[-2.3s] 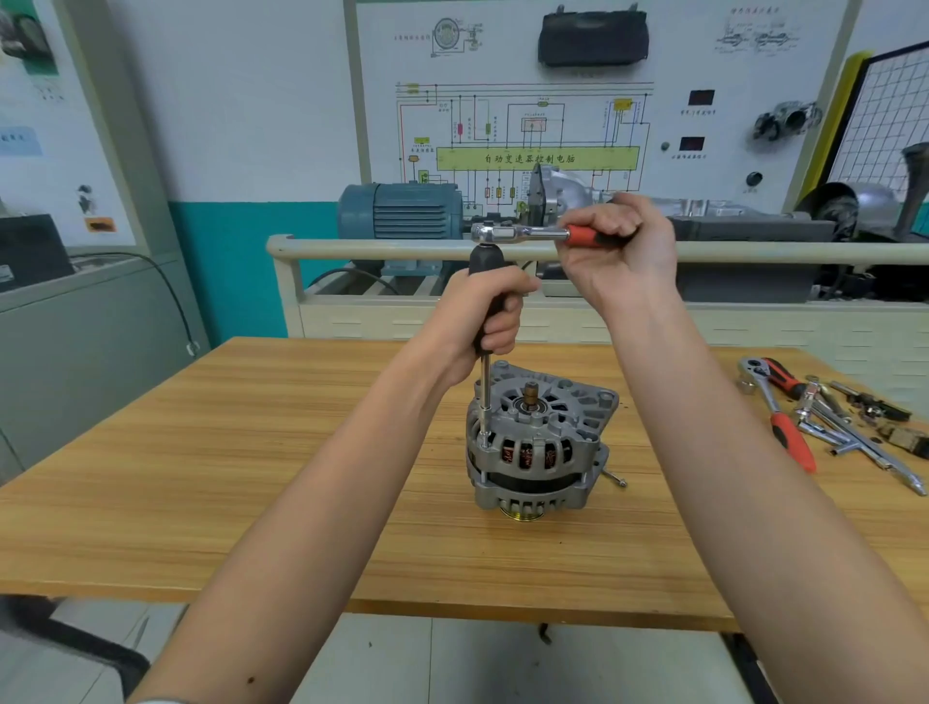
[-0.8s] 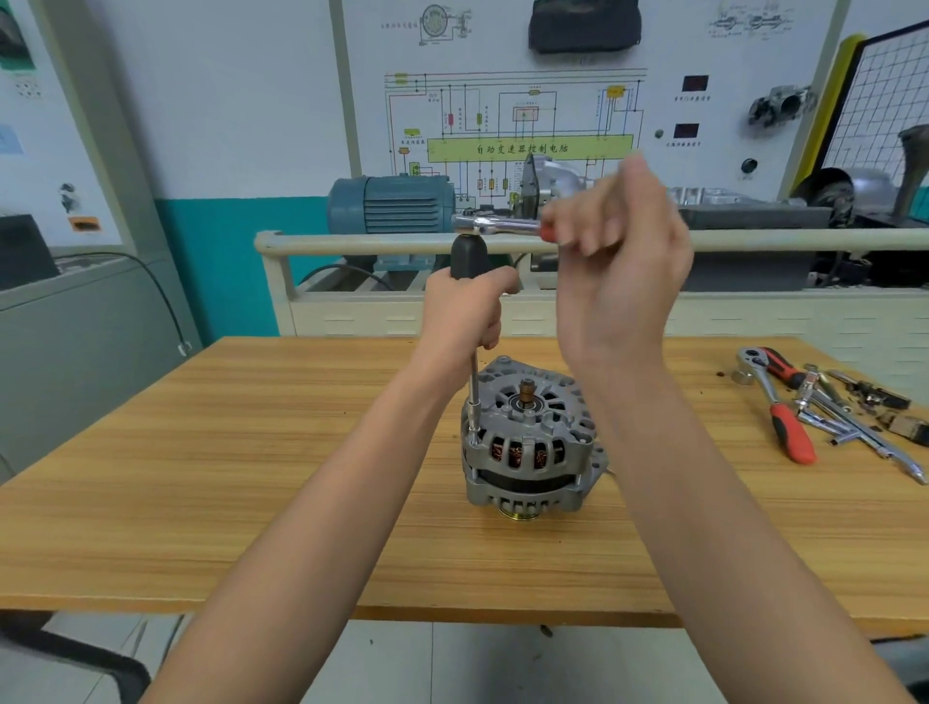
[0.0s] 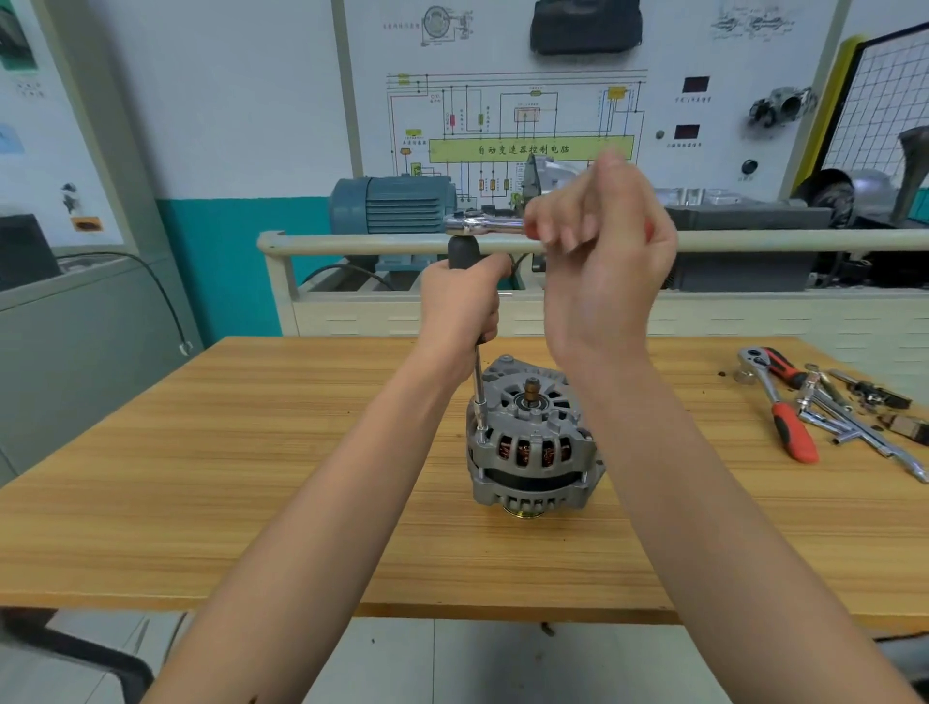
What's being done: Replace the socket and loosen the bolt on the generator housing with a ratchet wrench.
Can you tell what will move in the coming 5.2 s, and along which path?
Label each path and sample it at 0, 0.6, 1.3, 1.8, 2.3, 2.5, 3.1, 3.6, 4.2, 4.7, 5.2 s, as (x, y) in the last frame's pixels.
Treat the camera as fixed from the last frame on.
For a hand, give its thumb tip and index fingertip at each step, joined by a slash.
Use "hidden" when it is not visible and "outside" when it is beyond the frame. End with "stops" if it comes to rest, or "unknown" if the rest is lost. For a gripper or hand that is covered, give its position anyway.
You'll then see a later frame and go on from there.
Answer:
red-handled ratchet wrench with black socket driver: (464, 253) (476, 252) (482, 255) (480, 254) (484, 254) (481, 256) (501, 253) (515, 260) (481, 256) (486, 255) (476, 262)
left hand: (505, 279)/(474, 281) (512, 284)/(481, 287) (532, 287)/(486, 304) (528, 289)/(491, 295) (523, 289)/(492, 293) (522, 292)/(495, 295) (541, 291)/(502, 302) (569, 307)/(525, 317) (529, 291)/(496, 297) (523, 289)/(495, 297) (538, 286)/(501, 309)
right hand: (590, 152)/(588, 222) (628, 162)/(622, 224) (631, 179)/(658, 220) (633, 146)/(646, 209) (622, 151)/(616, 209) (624, 143)/(615, 218) (661, 157)/(654, 217) (657, 183)/(691, 224) (645, 152)/(647, 224) (658, 171)/(654, 229) (621, 169)/(654, 210)

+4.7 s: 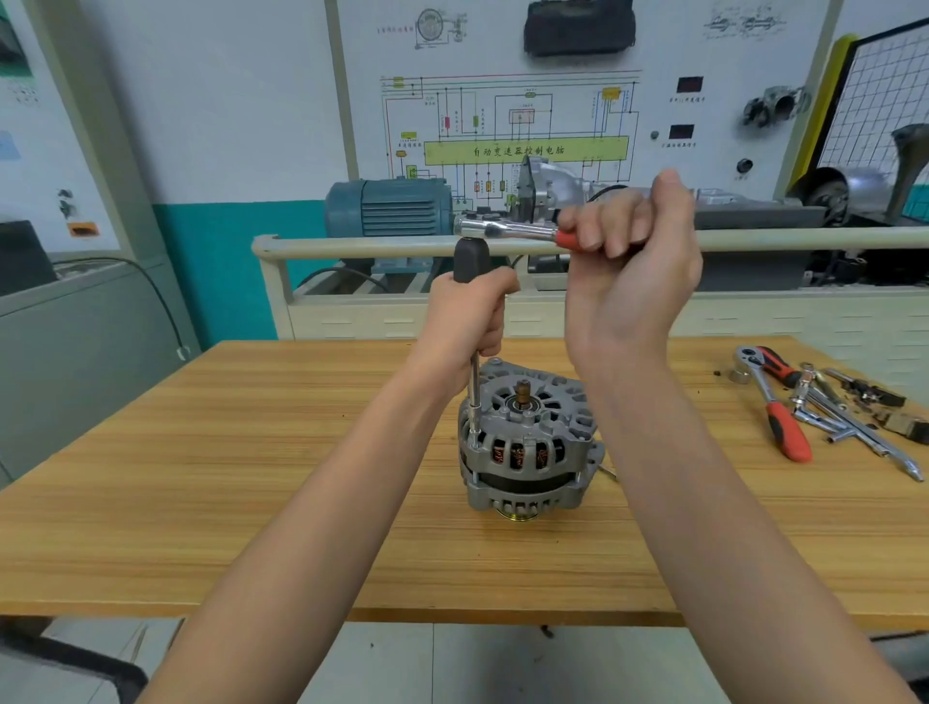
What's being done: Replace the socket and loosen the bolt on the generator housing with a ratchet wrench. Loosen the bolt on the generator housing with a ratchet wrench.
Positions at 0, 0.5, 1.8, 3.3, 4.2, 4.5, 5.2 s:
red-handled ratchet wrench with black socket driver: (472, 258) (462, 265) (459, 259) (390, 384) (466, 310) (503, 318) (499, 329)
long steel housing bolt: (473, 456) (473, 456) (473, 456) (462, 450) (632, 374) (619, 453) (619, 471)
left hand: (511, 291)/(482, 300) (525, 289)/(488, 312) (500, 289)/(473, 303) (433, 407)/(404, 417) (503, 340)/(484, 346) (532, 349)/(510, 357) (524, 357)/(511, 361)
right hand: (640, 173)/(636, 231) (606, 171)/(638, 211) (571, 174)/(559, 224) (455, 424)/(459, 416) (646, 372)/(649, 372) (619, 453)/(622, 451) (611, 448)/(608, 437)

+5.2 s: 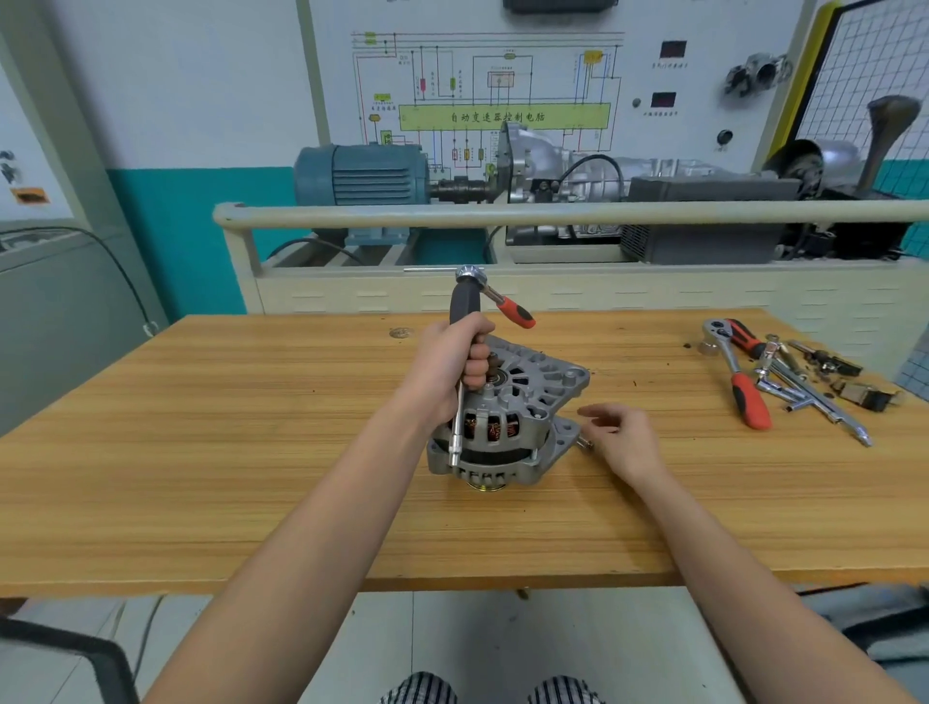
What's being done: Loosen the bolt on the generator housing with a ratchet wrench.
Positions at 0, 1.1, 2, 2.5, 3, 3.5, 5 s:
red-handled ratchet wrench with black socket driver: (464, 300) (457, 294) (433, 259) (445, 250) (507, 257) (450, 253) (469, 258)
left hand: (490, 329)/(477, 333) (485, 327)/(470, 335) (476, 281)/(458, 306) (485, 270)/(461, 297) (536, 289)/(508, 317) (490, 280)/(464, 308) (501, 284)/(480, 313)
right hand: (580, 419)/(577, 409) (536, 347)/(515, 336) (498, 355)/(472, 338) (501, 367)/(470, 348) (503, 368)/(495, 380) (501, 367)/(469, 359) (608, 141)/(615, 193)

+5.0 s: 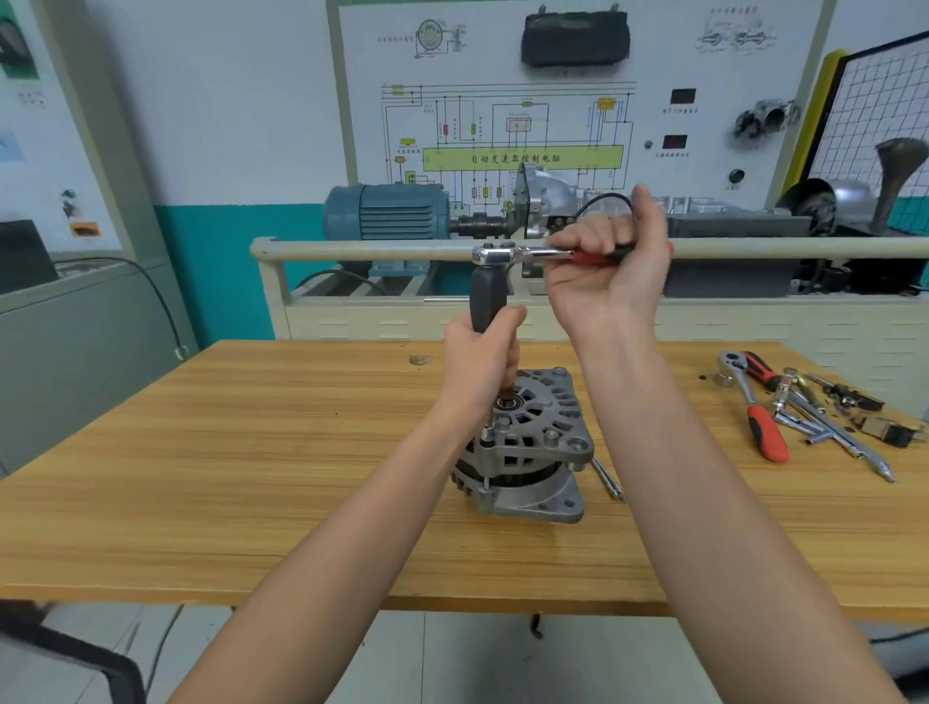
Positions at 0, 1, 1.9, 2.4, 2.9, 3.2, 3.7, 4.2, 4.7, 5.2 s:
red-handled ratchet wrench with black socket driver: (489, 290) (484, 279) (496, 283) (480, 292) (482, 294) (472, 290) (468, 290) (474, 282) (469, 285) (507, 283)
left hand: (518, 314)/(499, 340) (530, 299)/(497, 319) (543, 309)/(512, 321) (479, 353)/(520, 384) (490, 355)/(520, 379) (525, 282)/(528, 311) (525, 316)/(471, 329) (525, 298)/(479, 325) (520, 302)/(485, 324) (562, 298)/(516, 325)
right hand: (616, 188)/(622, 234) (573, 214)/(603, 249) (609, 205)/(639, 256) (562, 224)/(592, 257) (597, 224)/(624, 268) (571, 228)/(588, 279) (582, 211)/(604, 261) (566, 214)/(594, 251) (539, 227)/(550, 289) (617, 207)/(648, 252)

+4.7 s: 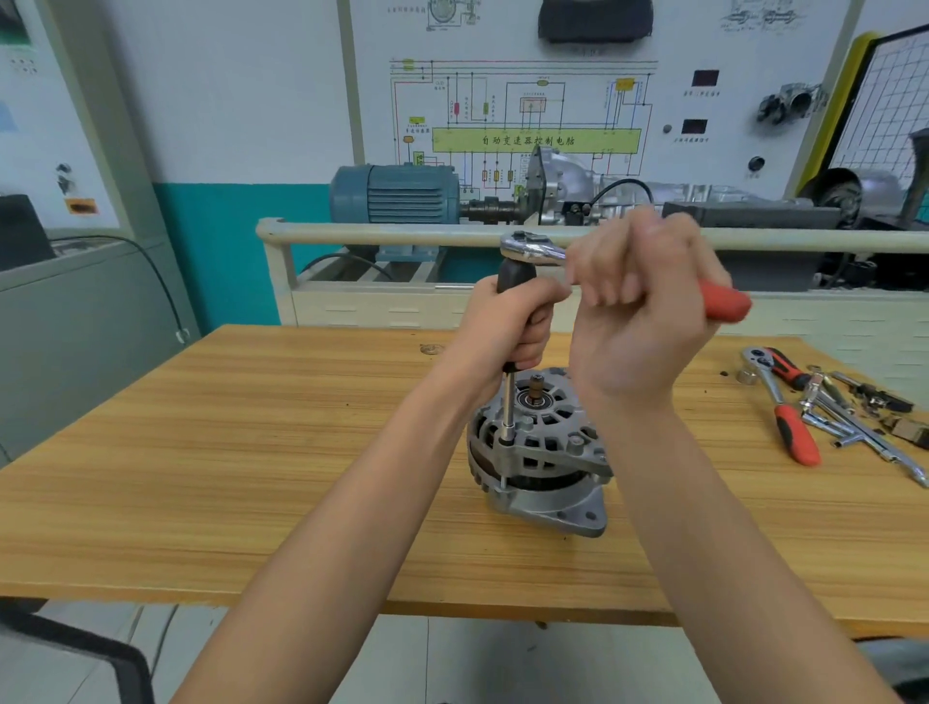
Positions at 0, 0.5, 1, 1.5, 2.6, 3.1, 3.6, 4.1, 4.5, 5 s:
red-handled ratchet wrench with black socket driver: (515, 277) (552, 275) (570, 277) (565, 284) (534, 270) (543, 269) (550, 272) (564, 280) (543, 282) (538, 282)
left hand: (561, 296)/(527, 320) (611, 293)/(563, 322) (606, 257)/(598, 319) (540, 359)/(532, 366) (567, 294)/(544, 291) (588, 294)/(556, 297) (594, 297)/(559, 301) (546, 362)/(522, 368) (539, 360)/(518, 378) (522, 297)/(555, 323)
right hand: (608, 214)/(625, 286) (681, 193)/(717, 244) (682, 194)/(718, 238) (645, 201)/(686, 235) (642, 187)/(668, 254) (652, 188)/(677, 259) (672, 183)/(709, 250) (682, 188)/(724, 252) (608, 203)/(642, 234) (593, 208)/(631, 234)

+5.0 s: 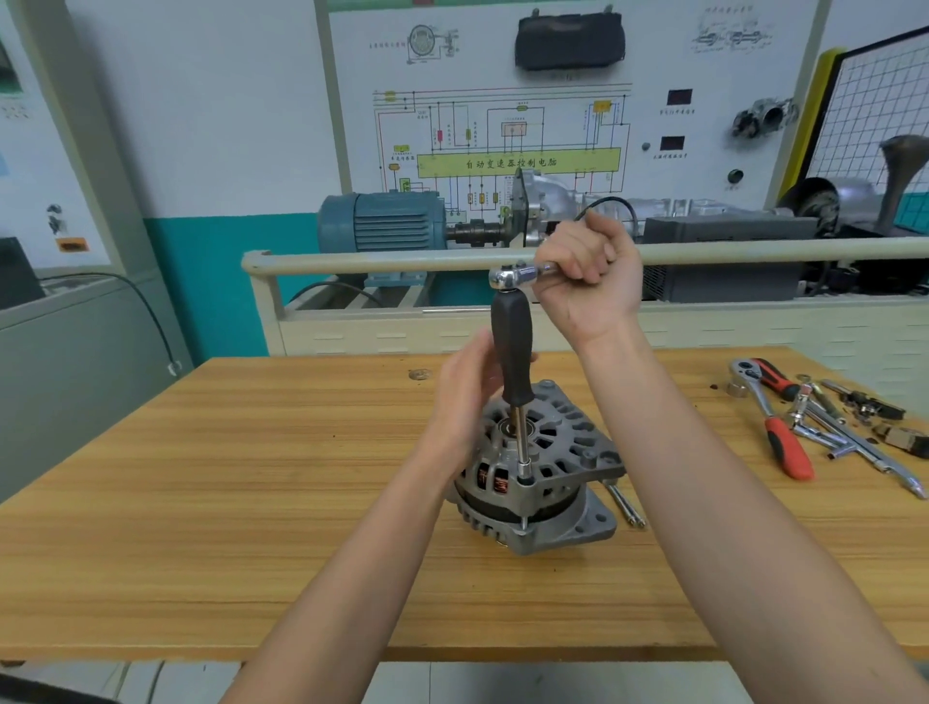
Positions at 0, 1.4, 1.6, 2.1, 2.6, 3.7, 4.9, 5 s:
red-handled ratchet wrench with black socket driver: (509, 311) (472, 315) (483, 303) (472, 313) (484, 312) (519, 311) (491, 303) (487, 304)
left hand: (495, 326)/(531, 350) (499, 401)/(528, 395) (500, 403)/(527, 395) (530, 323)/(489, 357) (532, 339)/(494, 353) (563, 345)/(542, 347) (534, 314)/(528, 332) (537, 327)/(505, 343)
right hand: (560, 236)/(598, 261) (574, 224)/(607, 275) (546, 234)/(577, 271) (588, 229)/(620, 293) (571, 241)/(621, 304) (644, 219)/(681, 281) (518, 259)/(540, 325) (546, 238)/(574, 308)

